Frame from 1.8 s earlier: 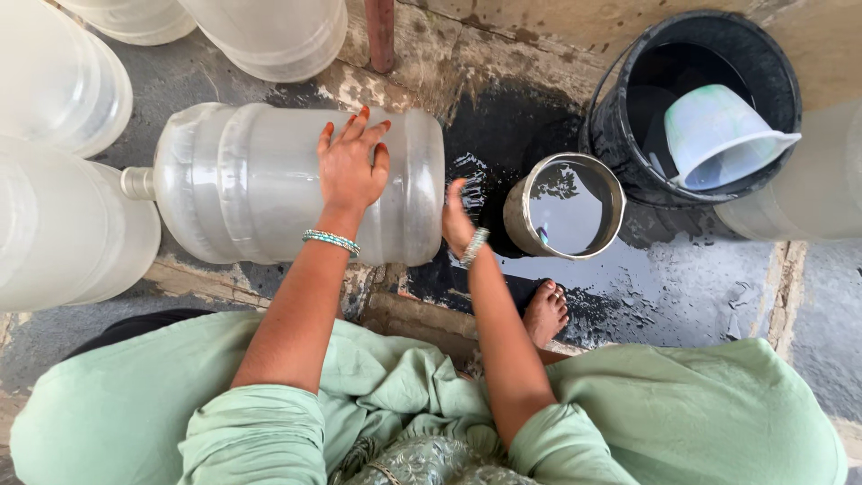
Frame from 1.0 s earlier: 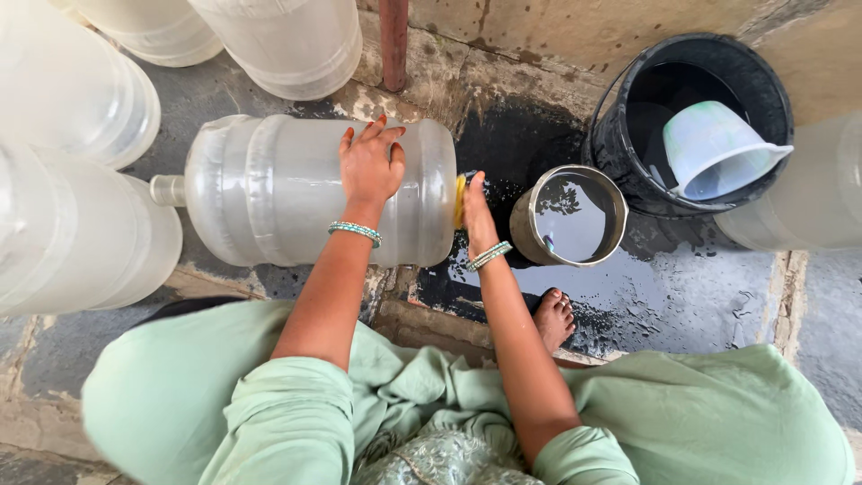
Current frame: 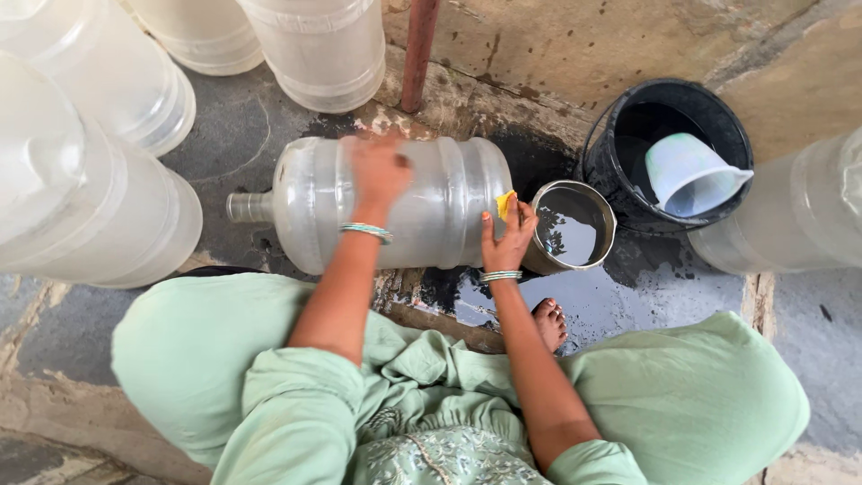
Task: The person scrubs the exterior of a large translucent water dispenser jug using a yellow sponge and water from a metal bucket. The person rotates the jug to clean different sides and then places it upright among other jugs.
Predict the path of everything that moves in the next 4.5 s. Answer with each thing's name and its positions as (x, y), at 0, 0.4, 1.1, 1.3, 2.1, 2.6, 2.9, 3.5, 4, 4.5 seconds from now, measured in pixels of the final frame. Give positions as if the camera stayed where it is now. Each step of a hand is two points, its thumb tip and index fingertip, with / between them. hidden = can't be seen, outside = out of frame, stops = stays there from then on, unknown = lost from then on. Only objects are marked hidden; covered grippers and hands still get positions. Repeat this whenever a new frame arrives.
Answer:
yellow sponge: (505, 205) (477, 153) (440, 150) (419, 150) (316, 144) (434, 161) (399, 192) (418, 207) (522, 191) (380, 177)
left hand: (402, 160)/(397, 133) (323, 170)/(285, 157) (319, 167)/(291, 155) (322, 167)/(295, 153) (322, 161)/(304, 147) (313, 158)/(299, 144) (313, 154)/(299, 140) (315, 156)/(303, 144) (303, 174)/(278, 175) (319, 162)/(292, 154)
right hand: (486, 215)/(514, 194) (457, 167)/(477, 144) (418, 159)/(453, 132) (391, 169)/(428, 147) (316, 158)/(320, 144) (397, 190)/(417, 166) (378, 235)/(399, 198) (393, 259)/(414, 219) (495, 189)/(515, 193) (348, 236)/(370, 191)

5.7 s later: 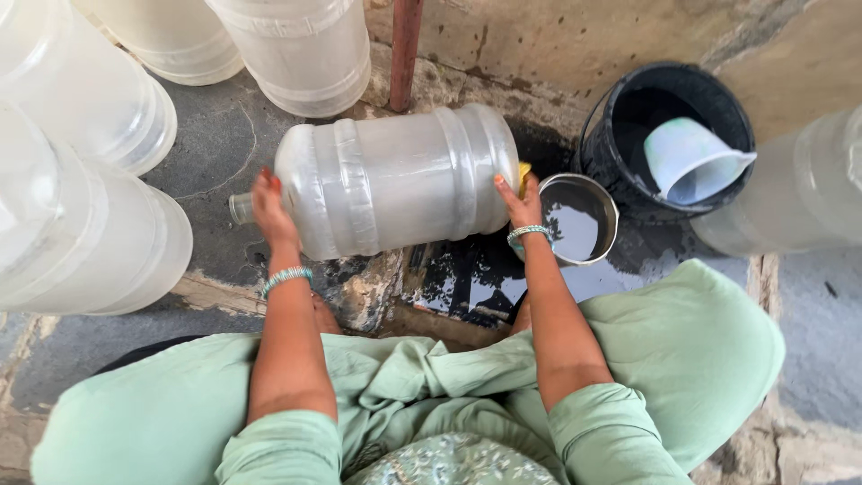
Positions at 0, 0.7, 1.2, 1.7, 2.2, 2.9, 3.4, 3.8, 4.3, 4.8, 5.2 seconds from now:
large translucent water jug: (393, 183) (390, 179) (393, 180) (394, 181) (396, 178) (394, 175) (392, 184) (396, 185) (404, 179) (412, 186) (396, 183)
yellow sponge: (524, 175) (353, 184) (467, 197) (375, 127) (350, 230) (519, 186) (386, 181) (447, 123) (312, 131) (344, 224) (527, 183)
left hand: (277, 179)/(263, 167) (303, 151)/(270, 147) (306, 148)/(272, 139) (306, 152)/(277, 142) (303, 148)/(279, 141) (298, 185)/(267, 177) (315, 161)/(271, 152) (311, 160)/(276, 148) (299, 161)/(285, 147) (302, 169)/(294, 146) (259, 187)/(261, 181)
right hand: (497, 181)/(517, 172) (338, 238)/(349, 188) (434, 234)/(450, 193) (339, 151)/(362, 121) (344, 278)/(334, 237) (499, 178)/(513, 173) (367, 241)/(382, 184) (407, 151)/(447, 118) (313, 139)/(316, 122) (349, 278)/(351, 228) (506, 188)/(528, 177)

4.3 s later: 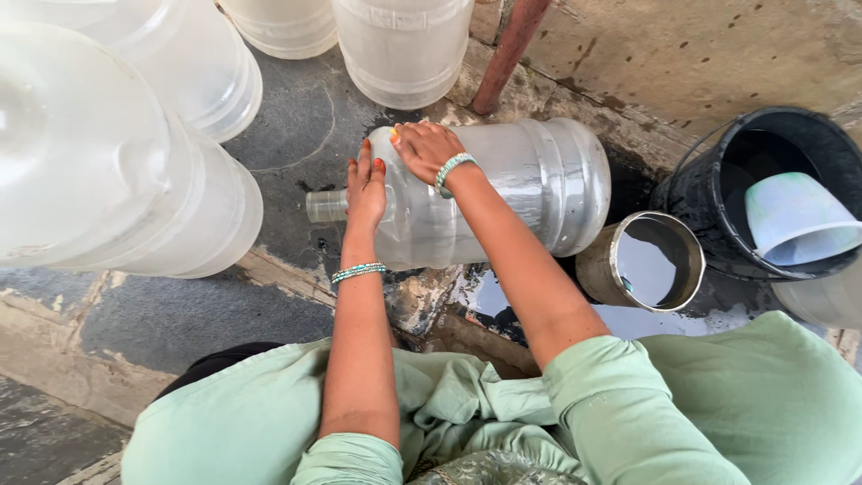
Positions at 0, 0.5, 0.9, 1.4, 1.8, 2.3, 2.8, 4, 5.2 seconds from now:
large translucent water jug: (482, 194) (489, 203) (472, 197) (488, 214) (492, 213) (487, 205) (495, 208) (485, 212) (484, 229)
yellow sponge: (397, 133) (416, 234) (608, 214) (601, 176) (426, 208) (556, 196) (442, 155) (622, 197) (448, 242)
left hand: (378, 163)/(365, 144) (379, 170)/(372, 144) (336, 184)/(335, 176) (400, 176)/(370, 164) (400, 168)/(371, 154) (396, 157)/(367, 148) (392, 163)/(374, 144) (387, 196)/(355, 202) (396, 178)/(352, 189)
right hand: (398, 143)/(401, 124) (414, 290)/(421, 238) (586, 218)/(609, 208) (562, 187)/(611, 172) (410, 257)/(433, 198) (498, 230)/(540, 203) (402, 194)/(437, 149) (587, 195)/(615, 203) (427, 309)/(443, 251)

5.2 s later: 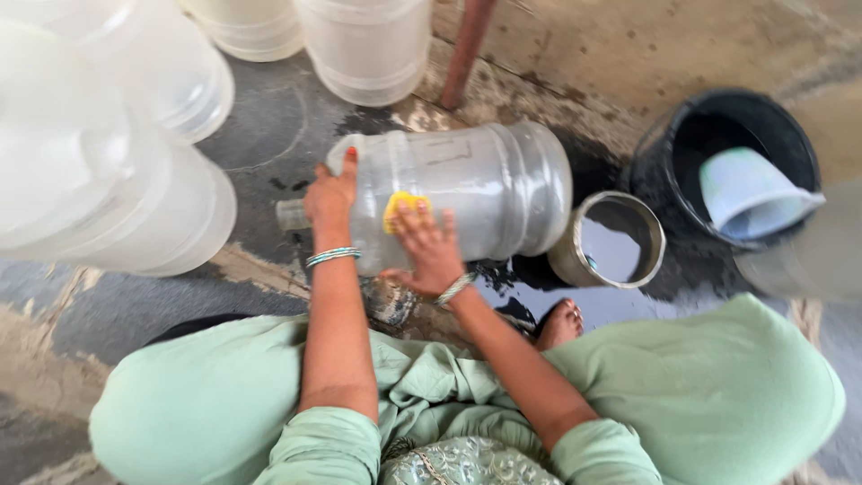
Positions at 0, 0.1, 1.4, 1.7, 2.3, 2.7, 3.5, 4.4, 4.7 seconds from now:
large translucent water jug: (442, 198) (445, 200) (445, 178) (446, 180) (446, 182) (444, 180) (444, 171) (439, 173) (439, 207)
yellow sponge: (405, 210) (430, 203) (472, 119) (420, 134) (363, 165) (483, 149) (469, 172) (566, 216) (561, 221)
left hand: (354, 150)/(315, 165) (352, 152)/(315, 167) (346, 161)/(329, 139) (343, 160)/(330, 137) (338, 145)/(333, 138) (343, 141)/(328, 131) (343, 137)/(328, 124) (331, 136)/(321, 129) (268, 197)/(270, 221)
right hand: (388, 275)/(401, 219) (421, 254)/(449, 206) (453, 144)/(485, 120) (398, 169)/(426, 141) (361, 212)/(362, 174) (477, 160)/(498, 153) (437, 205)/(462, 170) (552, 219)/(569, 211) (558, 157)/(569, 182)

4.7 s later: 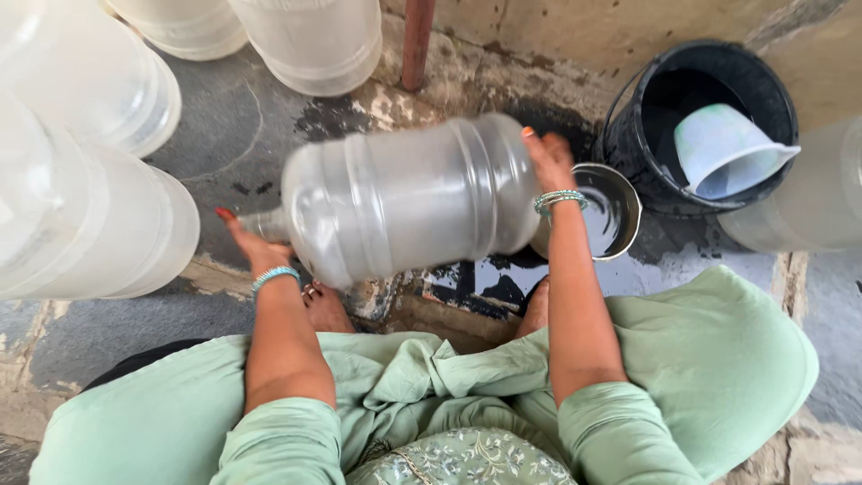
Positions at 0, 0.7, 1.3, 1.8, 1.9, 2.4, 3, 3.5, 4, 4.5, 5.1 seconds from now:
large translucent water jug: (407, 199) (401, 103) (390, 88) (368, 97) (381, 128) (379, 120) (367, 144) (353, 148) (361, 153) (399, 156) (382, 183)
yellow sponge: (527, 202) (505, 213) stops
left hand: (226, 208)/(236, 231) outside (151, 139)/(116, 112) (60, 158)/(47, 133) (83, 122)/(78, 102) outside (62, 137)/(20, 83) (86, 176)/(51, 125) (42, 121)/(42, 75) (211, 46)/(219, 35) (178, 109)/(188, 91)
right hand: (524, 136)/(541, 161) (630, 139)/(608, 125) (643, 145)/(637, 119) (686, 172)/(666, 136) (615, 153)/(600, 131) (846, 142)/(716, 106) (636, 125)/(601, 96) (638, 156)/(620, 127) (646, 159)/(575, 147) (548, 156)/(527, 152) (543, 168)/(524, 165)

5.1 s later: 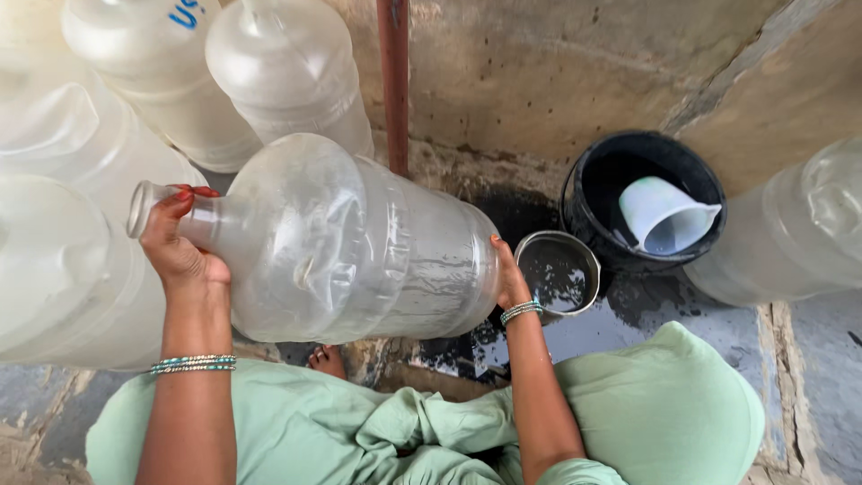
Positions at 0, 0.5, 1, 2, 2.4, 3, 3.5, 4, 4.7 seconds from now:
large translucent water jug: (353, 245) (360, 206) (317, 146) (334, 202) (364, 228) (452, 132) (456, 237) (453, 152) (465, 121)
left hand: (188, 195)/(197, 182) (157, 199)/(169, 183) outside (127, 191)/(134, 177) (159, 165)/(172, 152) (156, 165)/(181, 141) (268, 187)/(266, 210) (118, 129)/(127, 138) (155, 149)/(149, 141)
right hand: (497, 227)/(487, 226) (528, 200)/(531, 202) (582, 183)/(552, 164) (563, 210)/(562, 194) (516, 214)/(520, 214) (778, 179)/outside (599, 194)/(613, 216) (777, 188)/(741, 133) (808, 178)/(770, 136)

